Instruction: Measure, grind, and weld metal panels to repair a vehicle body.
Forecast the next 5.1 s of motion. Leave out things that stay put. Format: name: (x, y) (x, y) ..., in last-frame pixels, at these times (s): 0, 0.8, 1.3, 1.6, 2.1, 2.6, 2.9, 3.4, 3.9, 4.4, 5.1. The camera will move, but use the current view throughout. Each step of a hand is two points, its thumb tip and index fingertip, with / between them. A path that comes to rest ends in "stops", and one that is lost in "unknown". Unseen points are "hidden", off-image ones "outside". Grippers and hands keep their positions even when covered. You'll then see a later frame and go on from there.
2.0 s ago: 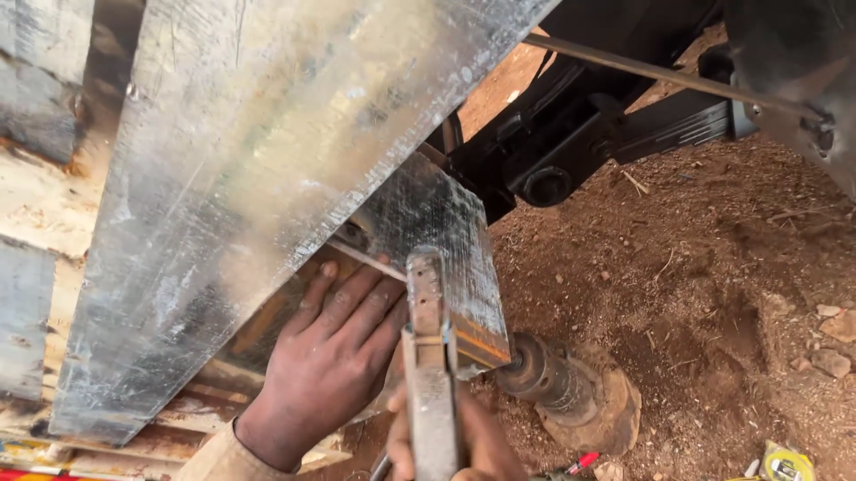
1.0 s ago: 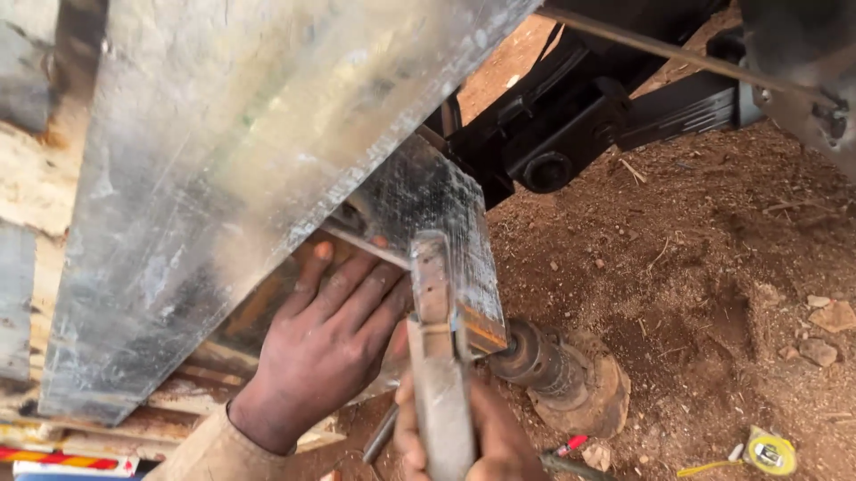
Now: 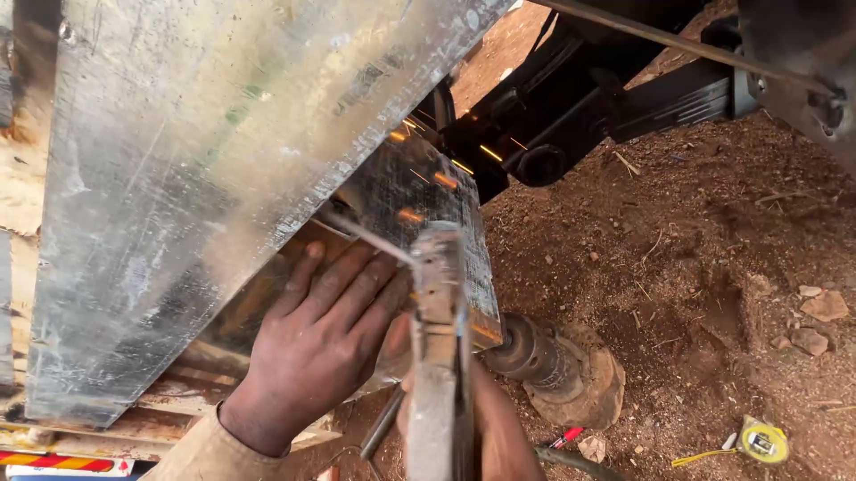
welding electrode holder with rod: (439, 367) (431, 378) (442, 384) (420, 380) (424, 380) (654, 394) (733, 334) (718, 329) (746, 386) (718, 391) outside
left hand: (396, 312)/(401, 274) (388, 310)/(399, 286) (384, 315)/(401, 278) (383, 319)/(390, 296) (391, 321)/(411, 283) (413, 313)/(411, 268) (411, 307)/(398, 261) (423, 326)/(450, 293) (446, 339)/(467, 299) (475, 246)/(502, 216) (511, 205)/(534, 176)
right hand: (451, 359)/(409, 372) (448, 365)/(409, 383) (471, 364)/(423, 347) (464, 359)/(414, 355) (475, 368)/(427, 358) outside/(608, 356) (711, 366)/(721, 320) (679, 342)/(728, 306) (708, 388)/(752, 371) (691, 428)/(750, 362) outside/(646, 431)

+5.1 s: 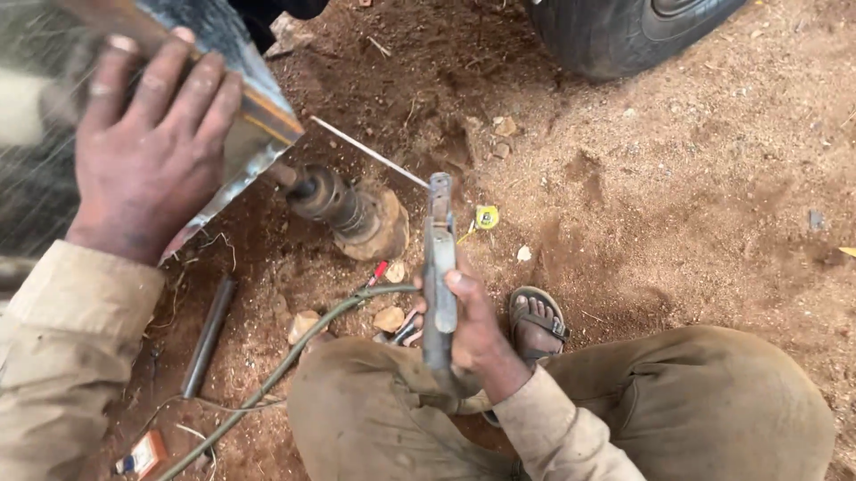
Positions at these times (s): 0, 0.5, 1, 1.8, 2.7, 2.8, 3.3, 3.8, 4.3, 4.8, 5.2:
welding electrode holder with rod: (440, 274) (427, 287) (409, 290) (413, 296) (408, 300) (411, 303) (426, 296) (427, 290) (407, 311) (387, 274) (412, 240)
left hand: (221, 103)/(224, 66) (207, 105)/(207, 89) (175, 142)/(182, 119) (196, 165)/(177, 117) (171, 152)/(171, 119) (176, 156)/(168, 131) (190, 149)/(188, 103) (200, 123)/(197, 90) (260, 127)/(265, 88) outside outside
right hand: (450, 275)/(430, 242) (460, 293)/(427, 274) (443, 299)/(408, 279) (456, 299)/(411, 312) (452, 304)/(411, 278) (456, 303)/(415, 280) (463, 291)/(435, 265) (489, 273)/(457, 266) (496, 273)/(471, 268) (501, 253)/(480, 244) (527, 226)/(503, 227)

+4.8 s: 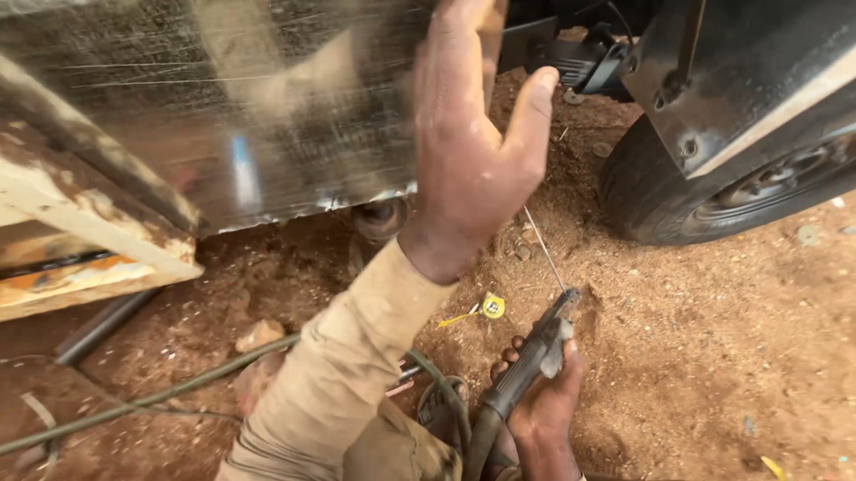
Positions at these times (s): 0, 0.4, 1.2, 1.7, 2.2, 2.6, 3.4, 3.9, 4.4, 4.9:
welding electrode holder with rod: (535, 354) (550, 339) (501, 273) (591, 239) (586, 325) (576, 302) stops
small white chalk piece: (473, 309) (473, 309) (473, 309) (473, 309) (473, 309) (473, 309) (493, 320) (506, 327) hidden hidden
left hand: (542, 64)/outside (524, 59)/outside unknown
right hand: (574, 342)/(538, 326) (590, 321)/(555, 313) (482, 318)/(498, 286) (601, 316)/(608, 264) (607, 340)/(601, 316) (590, 333)/(581, 306) (440, 293)/(437, 285) (506, 317)/(504, 311) (491, 324)/(493, 292) (483, 326)/(494, 296)

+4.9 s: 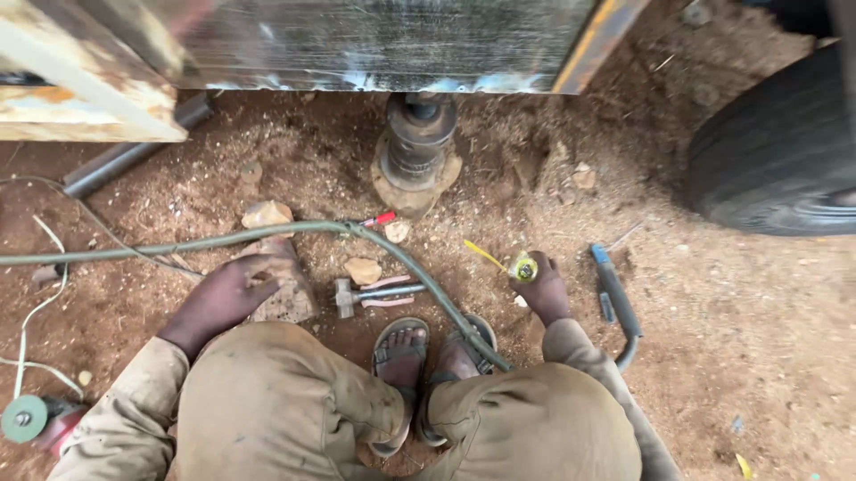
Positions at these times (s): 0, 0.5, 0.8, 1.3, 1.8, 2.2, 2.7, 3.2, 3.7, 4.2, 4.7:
yellow tape measure: (524, 269) (535, 228) (512, 219) (491, 307) (499, 337) (504, 326) (476, 338) (465, 306) (465, 301) stops
left hand: (285, 283)/(289, 265) (534, 247)/(519, 186) (509, 209)/(507, 167) (495, 280)/(496, 261) (501, 297)/(499, 286) (501, 288)/(501, 276) (486, 294)/(491, 284) (471, 277)/(474, 265) (471, 270)/(476, 263) (469, 267)/(473, 257) (469, 267)/(473, 256)
right hand: (512, 283)/(532, 253) (502, 262)/(531, 201) (516, 233)/(525, 186) (580, 240)/(589, 232) (537, 244)/(532, 240) (510, 262)/(505, 261) (510, 259)/(506, 258) (520, 257)/(515, 247) (512, 272)/(509, 266) (507, 279)/(503, 269) (505, 283)/(503, 275)

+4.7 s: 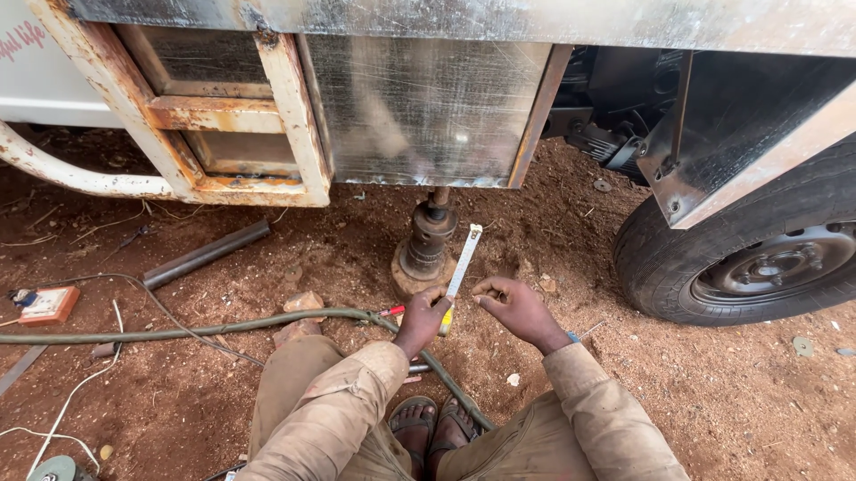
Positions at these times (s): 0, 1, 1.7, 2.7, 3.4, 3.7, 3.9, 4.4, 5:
yellow tape measure: (447, 318) (446, 314) (445, 314) (440, 309) (462, 246) (467, 250) (454, 271) (462, 287) (479, 272)
left hand: (451, 299)/(453, 295) (449, 296)/(452, 291) (449, 295)/(453, 293) (444, 288)/(449, 285) (467, 230)/(474, 229) (468, 234)/(475, 232) (451, 212)/(457, 209) (482, 251)/(483, 240) (504, 232)/(510, 238)
right hand: (476, 301)/(475, 298) (475, 308)/(473, 305) (475, 309)/(475, 307) (472, 312)/(472, 307) (459, 251)/(465, 228) (461, 266)/(466, 236) (446, 286)/(444, 264) (466, 272)/(461, 280) (480, 262)/(476, 261)

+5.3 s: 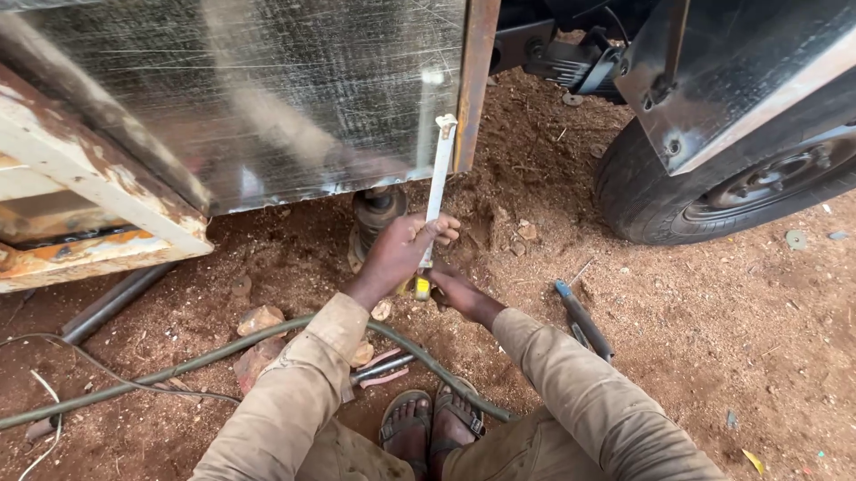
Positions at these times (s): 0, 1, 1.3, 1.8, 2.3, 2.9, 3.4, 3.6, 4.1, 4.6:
yellow tape measure: (423, 286) (429, 267) (427, 266) (436, 267) (438, 265) (446, 268) (443, 268) (443, 267) stops
left hand: (442, 227)/(453, 228) (428, 186)/(438, 179) (429, 186)/(437, 177) (430, 192)/(432, 184) (432, 189)/(429, 180) (430, 191)/(426, 184) (430, 192)/(426, 183) (429, 187)/(425, 179) stops
right hand: (425, 269)/(416, 274) (432, 247)/(423, 256) (434, 248)/(430, 249) (437, 246)/(438, 251) (440, 243)/(440, 255) (440, 246)/(447, 247) (439, 249)/(445, 249) stops

